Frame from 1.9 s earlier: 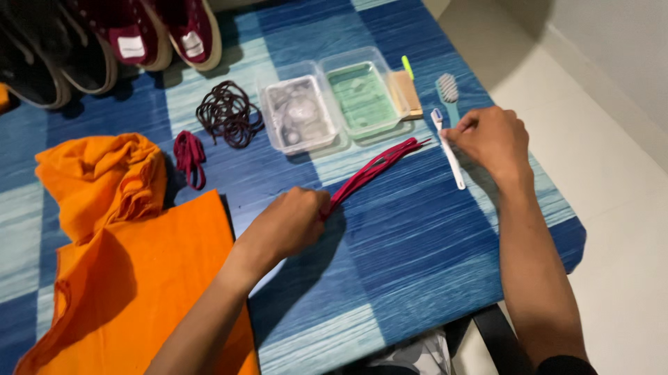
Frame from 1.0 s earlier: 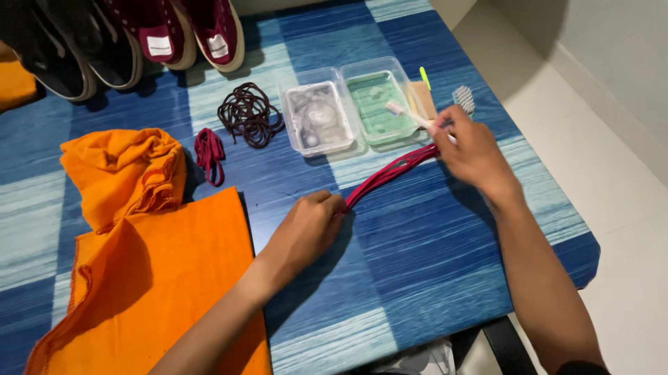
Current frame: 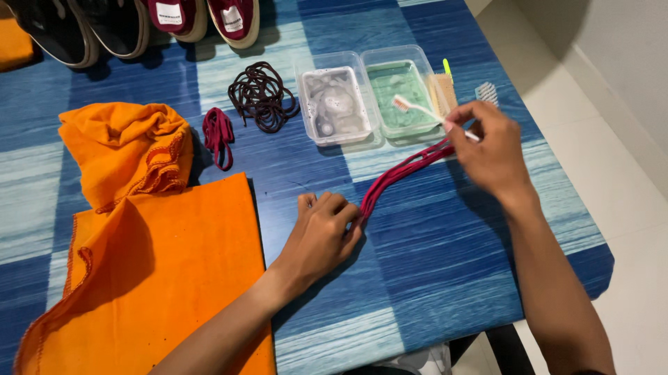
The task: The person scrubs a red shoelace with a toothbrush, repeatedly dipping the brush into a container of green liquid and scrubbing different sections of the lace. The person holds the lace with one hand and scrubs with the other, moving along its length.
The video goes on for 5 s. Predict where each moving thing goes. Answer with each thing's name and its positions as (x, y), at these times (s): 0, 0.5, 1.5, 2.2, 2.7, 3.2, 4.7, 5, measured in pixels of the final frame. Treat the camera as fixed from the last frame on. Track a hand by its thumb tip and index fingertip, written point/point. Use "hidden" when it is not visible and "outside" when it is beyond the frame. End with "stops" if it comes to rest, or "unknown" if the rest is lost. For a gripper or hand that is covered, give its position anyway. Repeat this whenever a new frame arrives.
white toothbrush: (437, 119) (405, 190) (401, 206) (406, 198) (416, 184) (403, 211) (411, 191) (424, 183)
right hand: (447, 127)/(448, 121) (411, 187)/(405, 181) (404, 211)/(400, 206) (412, 204)/(407, 199) (417, 189)/(417, 186) (406, 216)/(404, 212) (415, 197)/(416, 194) (428, 190)/(428, 186)

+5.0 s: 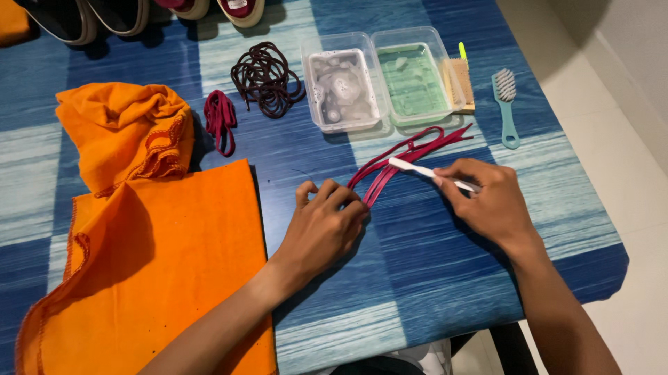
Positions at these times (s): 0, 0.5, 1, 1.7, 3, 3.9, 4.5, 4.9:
white toothbrush: (433, 175) (412, 197) (414, 192) (421, 186) (431, 178) (411, 201) (419, 186) (409, 202)
left hand: (362, 215)/(358, 217) (356, 209)/(354, 211) (357, 215)/(360, 212) (363, 222)/(352, 229) stops
right hand: (437, 183)/(437, 178) (413, 204)/(413, 200) (419, 203)/(421, 196) (425, 191)/(425, 188) (435, 185)/(436, 183) (416, 210)/(417, 207) (421, 194)/(426, 192) (416, 211)/(415, 207)

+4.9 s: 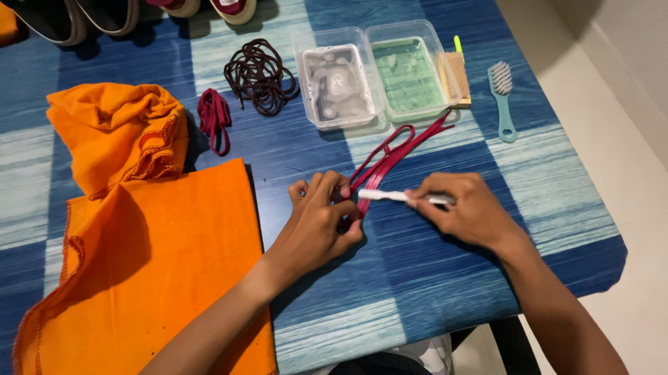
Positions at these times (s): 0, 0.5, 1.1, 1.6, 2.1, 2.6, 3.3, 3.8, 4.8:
white toothbrush: (406, 197) (405, 203) (412, 186) (413, 186) (413, 187) (413, 185) (407, 191) (413, 185) (420, 174)
right hand: (413, 206)/(412, 202) (410, 213)/(411, 208) (417, 192)/(417, 192) (416, 193)/(418, 192) (414, 195)/(417, 192) (416, 191)/(418, 190) (412, 202)/(415, 199) (415, 195)/(419, 191) (423, 182)/(426, 180)

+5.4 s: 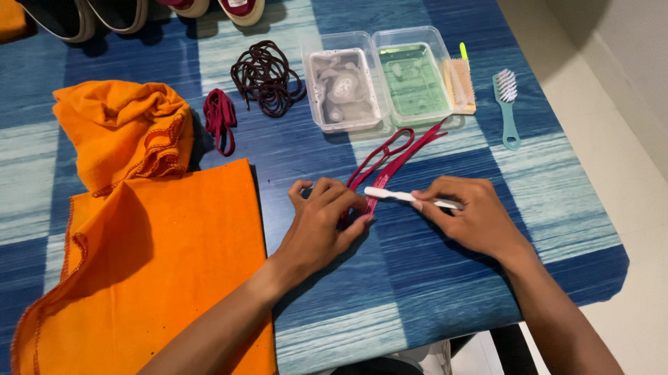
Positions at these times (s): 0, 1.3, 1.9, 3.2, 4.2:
white toothbrush: (413, 198) (426, 176) (444, 165) (461, 127) (420, 185)
right hand: (414, 202)/(418, 201) (428, 184)/(432, 182) (446, 172)/(447, 166) (472, 140)/(463, 126) (419, 190)/(425, 185)

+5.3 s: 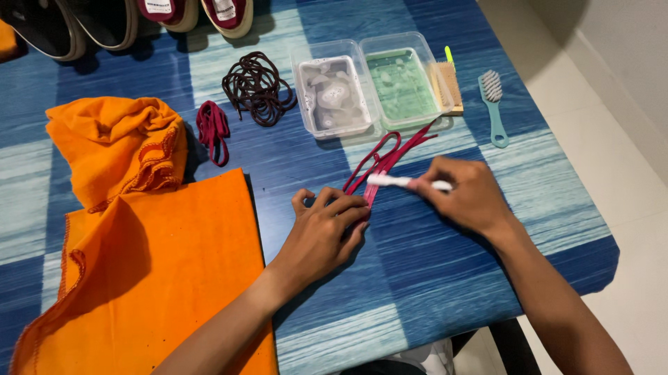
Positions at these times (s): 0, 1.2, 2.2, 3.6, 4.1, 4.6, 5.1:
white toothbrush: (410, 182) (416, 168) (416, 177) (406, 159) stops
left hand: (363, 224)/(368, 217) (362, 225)/(367, 220) (376, 200)/(367, 202) (370, 187)/(361, 194) (373, 187)/(361, 195) stops
right hand: (411, 185)/(423, 185) (419, 171)/(435, 175) (416, 178)/(426, 177) (399, 158)/(411, 161) stops

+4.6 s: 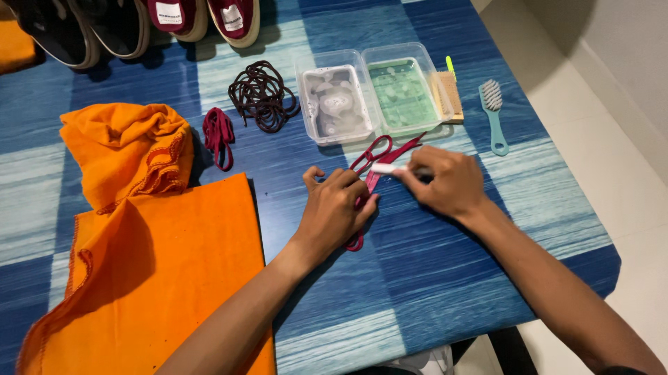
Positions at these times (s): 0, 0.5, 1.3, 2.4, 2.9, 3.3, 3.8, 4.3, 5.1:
white toothbrush: (406, 171) (407, 169) (407, 169) (407, 172) (406, 174) (405, 175) (405, 174) (400, 180) (396, 185)
left hand: (378, 195)/(362, 203) (376, 197)/(362, 206) (371, 197)/(361, 207) (369, 202)/(361, 211) (368, 206)/(362, 208) stops
right hand: (398, 172)/(412, 172) (400, 169)/(415, 172) (397, 171)/(414, 170) (396, 174)/(415, 169) (395, 178)/(413, 173) (394, 177)/(409, 175) (395, 177)/(412, 173) (390, 185)/(406, 180) (383, 188)/(401, 186)

